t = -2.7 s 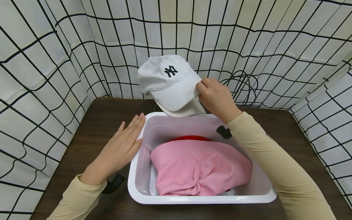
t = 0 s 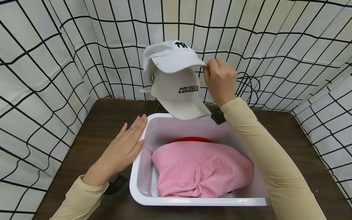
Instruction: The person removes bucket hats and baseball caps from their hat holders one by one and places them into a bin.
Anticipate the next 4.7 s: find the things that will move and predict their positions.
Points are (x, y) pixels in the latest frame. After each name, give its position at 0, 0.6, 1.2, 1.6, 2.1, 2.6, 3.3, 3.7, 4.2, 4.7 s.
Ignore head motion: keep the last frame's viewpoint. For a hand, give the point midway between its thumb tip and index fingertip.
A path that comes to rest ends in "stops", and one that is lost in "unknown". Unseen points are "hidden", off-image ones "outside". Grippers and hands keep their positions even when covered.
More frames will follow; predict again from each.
white NY baseball cap: (172, 56) (172, 48) (135, 60) (136, 70) (160, 79) (194, 133) (192, 159) (194, 157) (193, 163) (191, 173)
right hand: (201, 64) (200, 57) (170, 58) (175, 63) (221, 71) (243, 119) (227, 135) (232, 135) (191, 150) (173, 172)

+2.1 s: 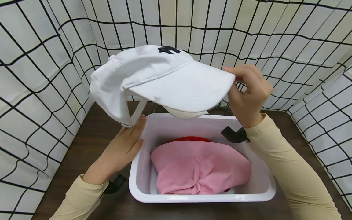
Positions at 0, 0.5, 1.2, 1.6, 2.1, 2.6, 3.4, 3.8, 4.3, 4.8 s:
white NY baseball cap: (158, 78) (191, 131) (190, 156) (192, 155) (191, 160) (189, 171) (184, 170) (186, 170) stops
right hand: (217, 71) (238, 116) (224, 133) (228, 133) (189, 148) (171, 170) (174, 173) (177, 166) (195, 167) (194, 169)

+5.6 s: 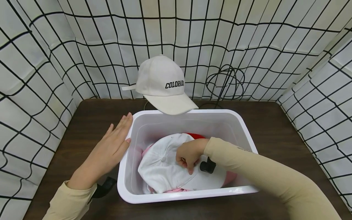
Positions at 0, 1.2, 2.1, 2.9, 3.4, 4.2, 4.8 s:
right hand: (183, 170) (168, 177) (164, 157) (169, 121) (172, 102) (174, 80) (172, 70)

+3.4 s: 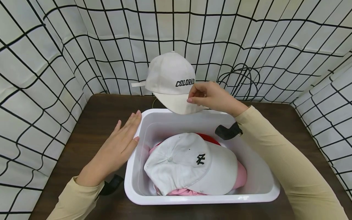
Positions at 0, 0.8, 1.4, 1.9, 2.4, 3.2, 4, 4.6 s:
cream Colorado baseball cap: (173, 82) (173, 82) (173, 82) (173, 83) (173, 83) (174, 82) (175, 78) (176, 66)
right hand: (183, 101) (186, 78) (184, 68) (176, 67) (174, 70) (177, 69) (179, 64) (185, 54)

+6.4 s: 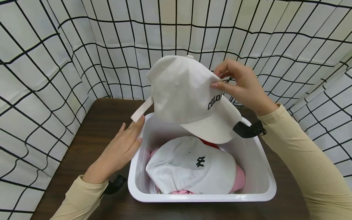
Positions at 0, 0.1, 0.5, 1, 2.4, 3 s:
cream Colorado baseball cap: (190, 99) (191, 106) (193, 127) (191, 148) (185, 165) (184, 166)
right hand: (207, 83) (209, 89) (212, 110) (199, 139) (174, 157) (170, 161)

